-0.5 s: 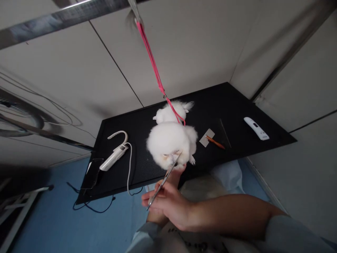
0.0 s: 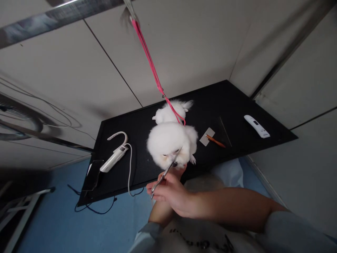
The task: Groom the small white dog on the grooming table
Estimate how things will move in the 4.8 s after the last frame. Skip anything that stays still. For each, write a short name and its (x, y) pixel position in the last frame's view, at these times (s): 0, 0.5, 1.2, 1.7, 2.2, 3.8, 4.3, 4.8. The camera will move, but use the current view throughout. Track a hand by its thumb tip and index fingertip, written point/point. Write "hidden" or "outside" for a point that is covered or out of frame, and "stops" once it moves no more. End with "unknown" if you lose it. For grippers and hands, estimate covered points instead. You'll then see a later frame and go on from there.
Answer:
small white dog: hidden hidden (167, 133) (169, 131) (171, 134) (172, 135) (165, 137) (160, 139)
steel grooming scissors: (165, 174) (196, 170) (221, 129) (216, 154) (204, 211) (218, 221) (183, 228) (180, 224)
metal grooming comb: (224, 131) (224, 131) (224, 131) (223, 123) (163, 194) (189, 174) (161, 183) (149, 199)
right hand: (148, 190)/(159, 180) (184, 177)/(190, 173) (220, 138)/(227, 139) (222, 142)/(222, 147) (201, 178)/(194, 177) (202, 190)/(199, 192) (188, 191)/(180, 179) (183, 192)/(171, 183)

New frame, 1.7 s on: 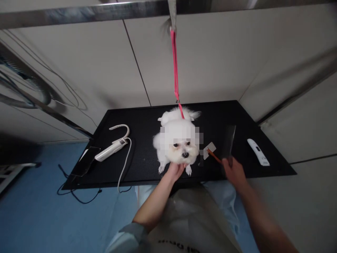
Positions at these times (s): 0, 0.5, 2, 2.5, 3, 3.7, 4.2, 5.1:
small white dog: (178, 138) (179, 141) (180, 141) (177, 141) (176, 142) (176, 147) stops
steel grooming scissors: (215, 171) (197, 227) (209, 240) (175, 238) (172, 234) (214, 172) (229, 150) (232, 146)
metal grooming comb: (231, 143) (169, 200) (195, 184) (174, 184) (157, 198) (235, 157) (239, 146) (238, 146)
black smartphone: (86, 161) (86, 161) (86, 161) (86, 161) (86, 161) (86, 161) (89, 158) (94, 154)
left hand: (184, 155)/(184, 152) (182, 152)/(185, 150) (183, 153)/(188, 155) (181, 150)/(185, 149) (182, 151)/(189, 151) (157, 146)/(159, 146) unknown
right hand: (222, 160)/(221, 165) (198, 192)/(190, 190) (196, 205)/(193, 206) (181, 202)/(176, 188) (175, 202)/(165, 190) (228, 172)/(229, 169) (230, 152)/(237, 155) (227, 155)/(232, 151)

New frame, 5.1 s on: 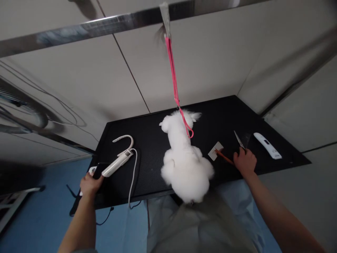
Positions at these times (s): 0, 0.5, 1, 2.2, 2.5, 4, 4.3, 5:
small white dog: (184, 155) (184, 155) (184, 155) (184, 155) (184, 155) (184, 155) (184, 155) (198, 142)
white corded dryer with hook: (117, 163) (117, 163) (117, 163) (119, 162) (122, 151) hidden hidden (187, 211)
black smartphone: (100, 171) (102, 180) stops
left hand: (104, 173)/(91, 173) (166, 176)/(167, 176) unknown
right hand: (237, 153)/(241, 149) (231, 160)/(234, 154) (222, 162)/(223, 156) (221, 161)/(222, 156) (180, 165)/(173, 147) unknown

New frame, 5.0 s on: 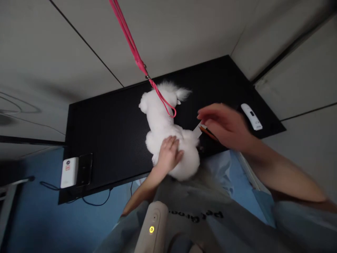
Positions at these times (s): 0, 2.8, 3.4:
slicker brush with orange handle: (202, 129) hidden (178, 160)
left hand: (181, 151)/(180, 144) (163, 123)/(154, 122) (149, 118)/(149, 118)

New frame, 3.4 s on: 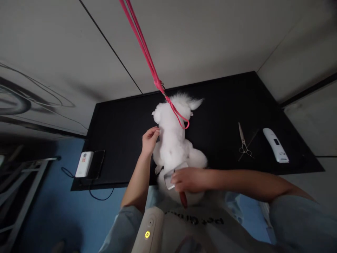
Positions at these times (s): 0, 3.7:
slicker brush with orange handle: (179, 181) (167, 178)
left hand: (158, 129)/(158, 129) (155, 117)/(165, 116)
right hand: (176, 177)/(178, 178) (166, 169)/(168, 169)

